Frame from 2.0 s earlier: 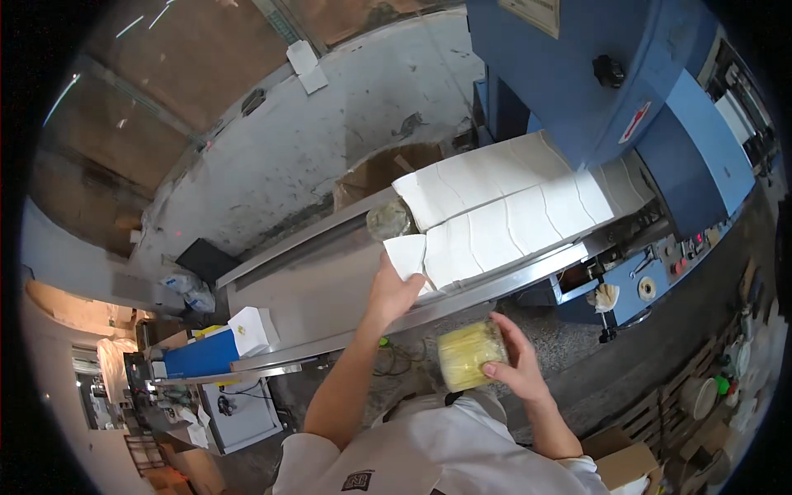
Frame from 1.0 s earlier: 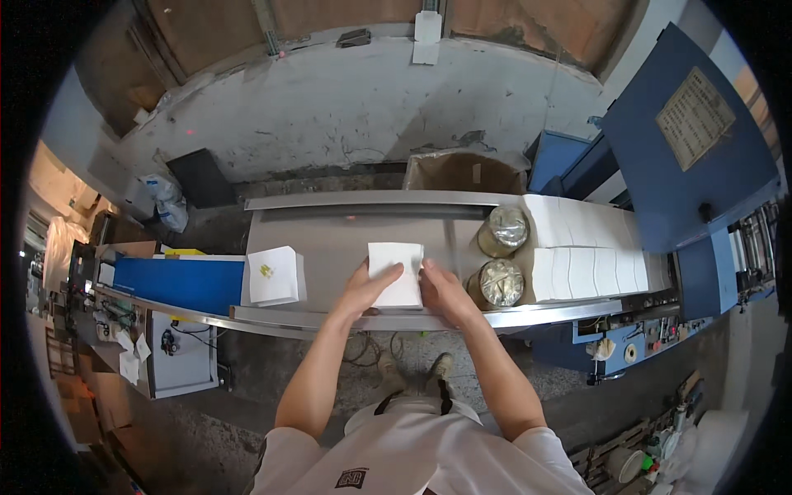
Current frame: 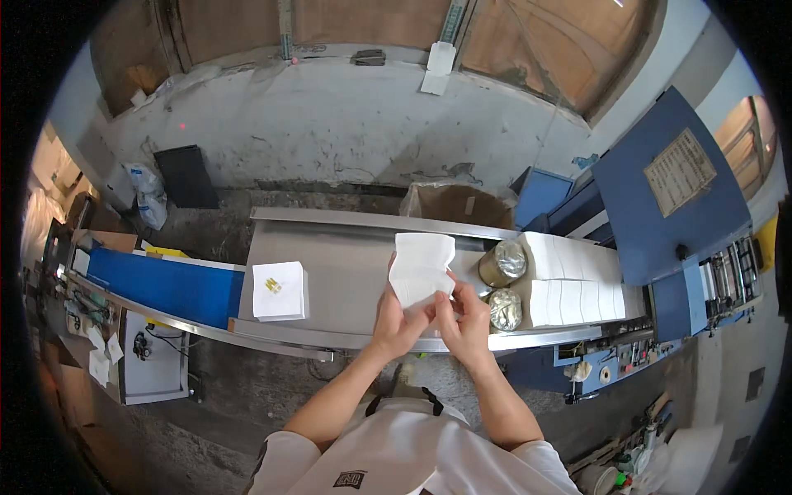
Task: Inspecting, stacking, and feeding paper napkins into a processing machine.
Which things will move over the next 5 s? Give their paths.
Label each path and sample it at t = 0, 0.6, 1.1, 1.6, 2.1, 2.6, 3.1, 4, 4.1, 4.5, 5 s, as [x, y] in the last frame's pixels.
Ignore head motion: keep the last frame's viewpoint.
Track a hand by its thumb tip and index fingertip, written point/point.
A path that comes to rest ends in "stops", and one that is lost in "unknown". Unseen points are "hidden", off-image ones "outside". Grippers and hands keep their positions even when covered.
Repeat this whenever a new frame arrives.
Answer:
thick stack of white napkins: [422, 267] [418, 277] [415, 275] [399, 283] [394, 270] [402, 302] [391, 285] stops
loose gold-logo napkin: hidden [455, 277] [508, 224] [504, 178] hidden hidden hidden hidden hidden hidden hidden
left hand: [436, 307]/[412, 260] [434, 297]/[410, 259] [380, 281]/[404, 269] [365, 289]/[383, 273] [407, 295]/[380, 261] [414, 295]/[403, 286] [368, 283]/[370, 286] [268, 278]/[261, 267] [267, 278]/[260, 271] [263, 283]/[256, 276] [262, 285]/[255, 276]
right hand: [446, 294]/[449, 276] [476, 281]/[469, 284] [549, 225]/[548, 229] [521, 188]/[521, 185] [414, 300]/[412, 276] [422, 302]/[420, 294] [390, 316]/[390, 302] [429, 319]/[433, 304] [429, 317]/[433, 302] [413, 317]/[416, 293] [429, 300]/[434, 287]

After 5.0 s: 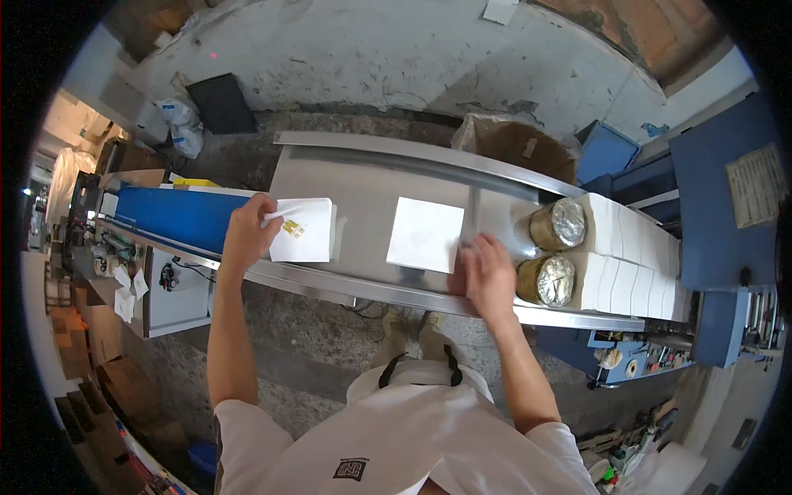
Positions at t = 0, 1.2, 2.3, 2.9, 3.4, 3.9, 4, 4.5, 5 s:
white folded napkin: [298, 223] [433, 226] [427, 230] hidden hidden hidden hidden hidden hidden
white folded napkin: hidden hidden hidden [308, 226] [359, 189] [428, 228] stops
left hand: [280, 221]/[273, 211] [413, 226]/[384, 186] [411, 216]/[408, 213] [296, 215]/[303, 199] [345, 221]/[343, 209] [378, 236]/[374, 212] [381, 231]/[379, 215] [402, 218]/[396, 212] [406, 208]/[399, 208]
right hand: [473, 257]/[481, 242] [450, 239]/[457, 222] [443, 248]/[457, 231] [471, 265]/[480, 240] [459, 230]/[430, 230] [448, 224]/[452, 207] [448, 227]/[450, 211] [452, 229]/[458, 212] [434, 209]/[447, 189]

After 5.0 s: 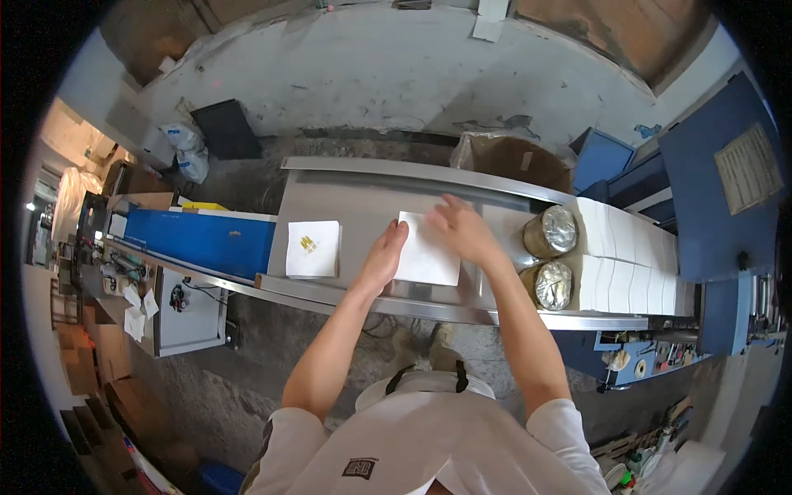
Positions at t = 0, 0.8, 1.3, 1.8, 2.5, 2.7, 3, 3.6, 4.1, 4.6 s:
thick stack of white napkins: [428, 250] [441, 254] [440, 282] [486, 371] [504, 464] outside [277, 478] [198, 396] [175, 343] [133, 302]
left hand: [406, 224]/[401, 225] [431, 250]/[422, 248] [419, 276]/[435, 256] [469, 357]/[473, 323] [478, 447]/[478, 407] [424, 471]/[431, 420] [297, 450]/[293, 409] [199, 382]/[217, 370] [176, 354]/[179, 341] [137, 313]/[141, 303]
right hand: [433, 224]/[445, 204] [467, 243]/[461, 238] [516, 268]/[487, 263] [508, 359]/[502, 335] [529, 433]/[516, 407] [459, 475]/[487, 435] [314, 481]/[324, 455] [202, 385]/[226, 349] [180, 333]/[194, 324] [135, 293]/[147, 278]

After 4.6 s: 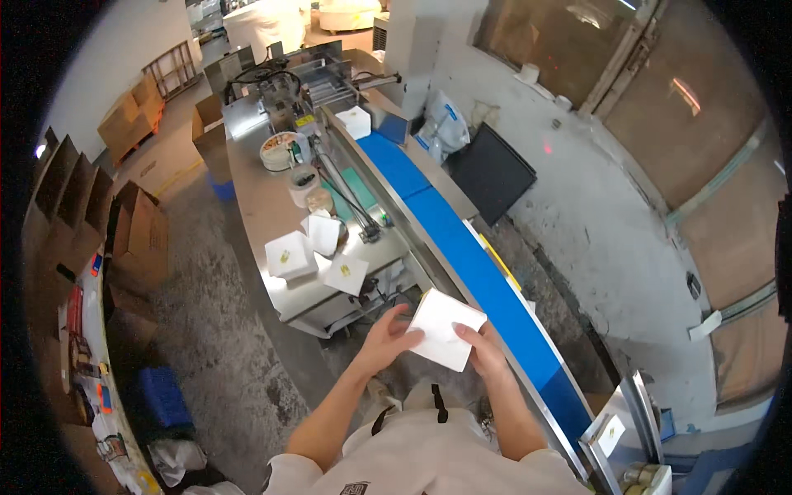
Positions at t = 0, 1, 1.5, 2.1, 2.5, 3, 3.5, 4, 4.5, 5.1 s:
thick stack of white napkins: [445, 329] [375, 153] [373, 144] stops
short stack of gold-logo napkins: [610, 434] [610, 434] [610, 434] [610, 434] [610, 434] [610, 434] [610, 434] [609, 429] [589, 391] [362, 283]
folded gold-logo napkin: hidden hidden hidden hidden hidden [606, 433] [610, 431] [602, 437] [599, 407] [513, 312]
left hand: [420, 336]/[409, 309] [347, 322]/[339, 328] [352, 313]/[343, 316] [385, 317]/[382, 318] [450, 353]/[448, 352] [572, 403]/[570, 401] [581, 412]/[580, 406] [597, 413]/[584, 403] [592, 389]/[588, 392] [351, 278]/[353, 281]
right hand: [463, 326]/[466, 309] [385, 149]/[392, 156] [376, 155]/[380, 149] [487, 278]/[488, 273] [581, 360]/[586, 355] [614, 433]/[621, 424] [617, 433]/[622, 431] [610, 449]/[611, 446] [610, 413]/[608, 411] [527, 319]/[524, 316]

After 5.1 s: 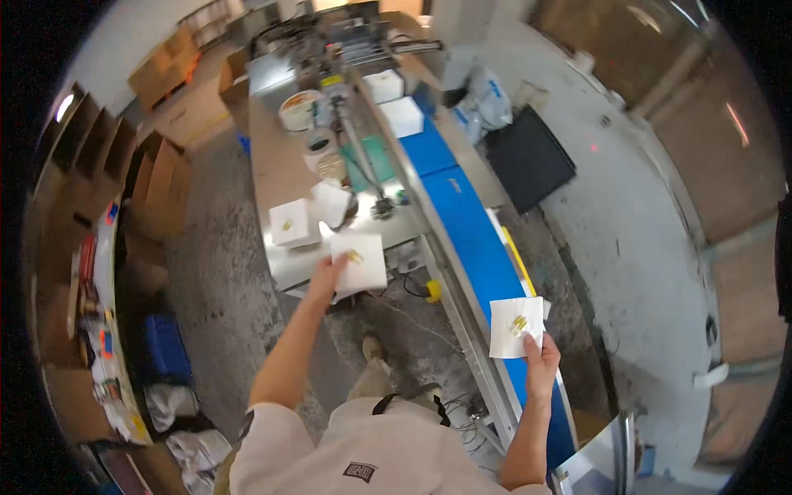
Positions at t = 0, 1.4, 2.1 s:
short stack of gold-logo napkins: [359, 262] [294, 186] [294, 186]
folded gold-logo napkin: [516, 327] [397, 134] [403, 116]
left hand: [347, 255]/[350, 258] [375, 127]/[377, 130] [368, 169]/[368, 171]
right hand: [530, 338]/[527, 333] [413, 128]/[414, 129] [413, 118]/[414, 124]

